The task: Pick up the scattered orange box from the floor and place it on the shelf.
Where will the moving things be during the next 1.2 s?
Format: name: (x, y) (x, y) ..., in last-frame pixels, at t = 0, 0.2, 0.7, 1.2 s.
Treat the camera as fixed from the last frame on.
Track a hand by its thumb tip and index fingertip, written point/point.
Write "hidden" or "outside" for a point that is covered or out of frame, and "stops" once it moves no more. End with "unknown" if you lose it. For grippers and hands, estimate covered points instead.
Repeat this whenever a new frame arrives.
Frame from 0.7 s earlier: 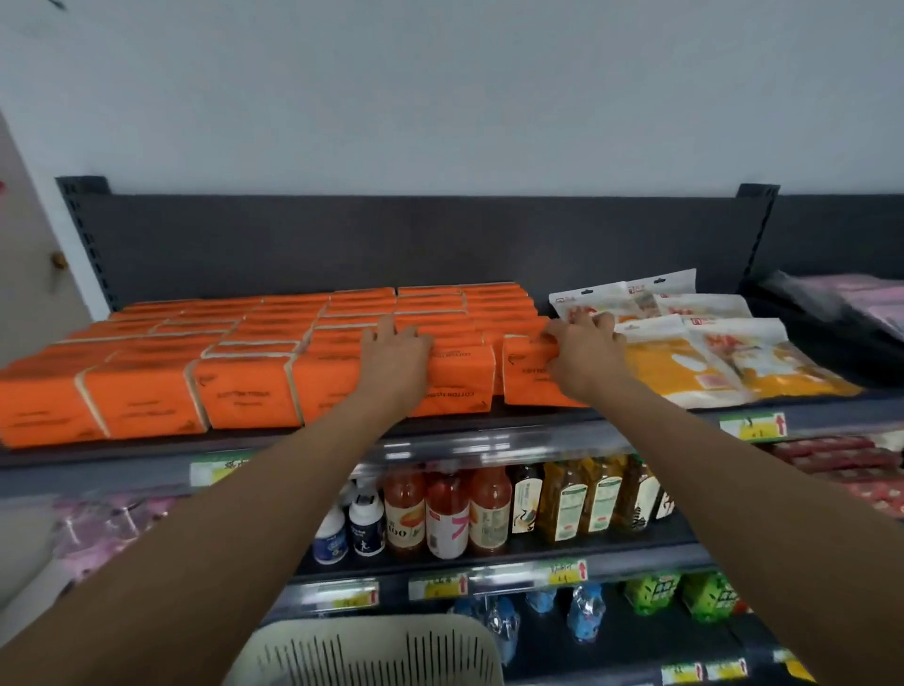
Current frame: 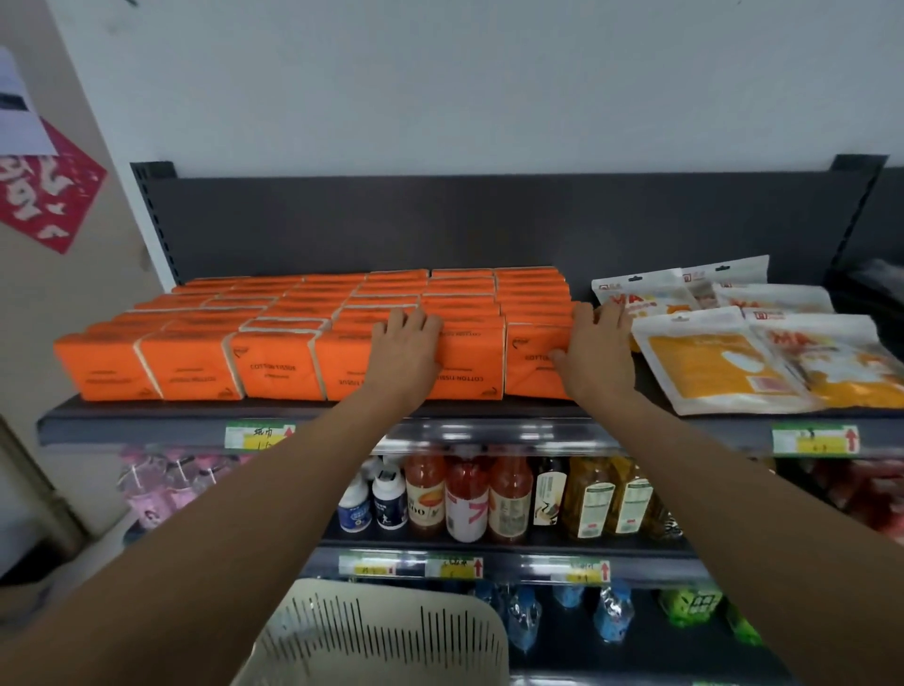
orange tissue box: (552, 359) (550, 359) (533, 362) (491, 374)
left hand: (438, 357)/(437, 318) (436, 355)/(441, 317) (411, 351)/(424, 323) (242, 349)/(263, 320)
right hand: (556, 350)/(579, 316) (555, 352)/(589, 319) (513, 348)/(509, 329) (348, 355)/(350, 318)

